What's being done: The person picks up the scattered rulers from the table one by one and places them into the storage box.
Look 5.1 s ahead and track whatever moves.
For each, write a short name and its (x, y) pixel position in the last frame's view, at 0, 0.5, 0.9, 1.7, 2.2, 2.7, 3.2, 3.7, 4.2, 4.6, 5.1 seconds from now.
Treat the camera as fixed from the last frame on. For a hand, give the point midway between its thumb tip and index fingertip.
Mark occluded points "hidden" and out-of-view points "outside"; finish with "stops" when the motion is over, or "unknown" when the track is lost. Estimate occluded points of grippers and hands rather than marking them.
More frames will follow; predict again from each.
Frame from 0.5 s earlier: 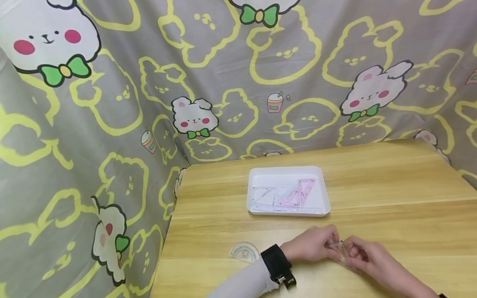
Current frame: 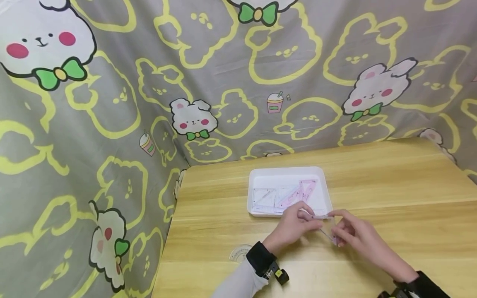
clear triangle ruler: (326, 226) (316, 203) (314, 199) (318, 198) (316, 198) (311, 197) stops
clear semicircular protractor: (241, 253) (241, 253) (241, 253) (241, 253) (241, 253) (241, 253) (241, 253) (242, 254) (242, 253) (243, 252) (246, 237)
left hand: (324, 221) (314, 190) (315, 188) (320, 192) (314, 190) (293, 198) (259, 229) (250, 256) (250, 256) (249, 256) (248, 233)
right hand: (336, 224) (329, 201) (327, 195) (328, 194) (330, 192) (314, 200) (266, 232) (251, 257) (251, 257) (253, 260) (258, 239)

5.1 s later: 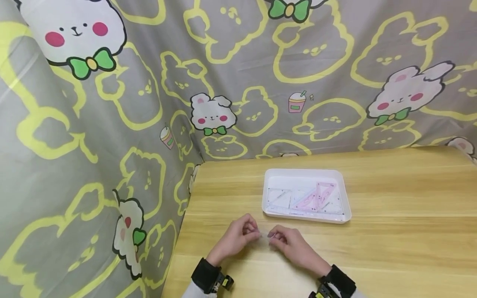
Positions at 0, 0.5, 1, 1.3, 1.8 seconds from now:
clear semicircular protractor: (264, 238) (284, 201) (286, 182) (284, 180) (284, 178)
left hand: (264, 234) (284, 195) (286, 176) (284, 175) (281, 177)
right hand: (274, 241) (297, 205) (300, 183) (297, 180) (297, 179)

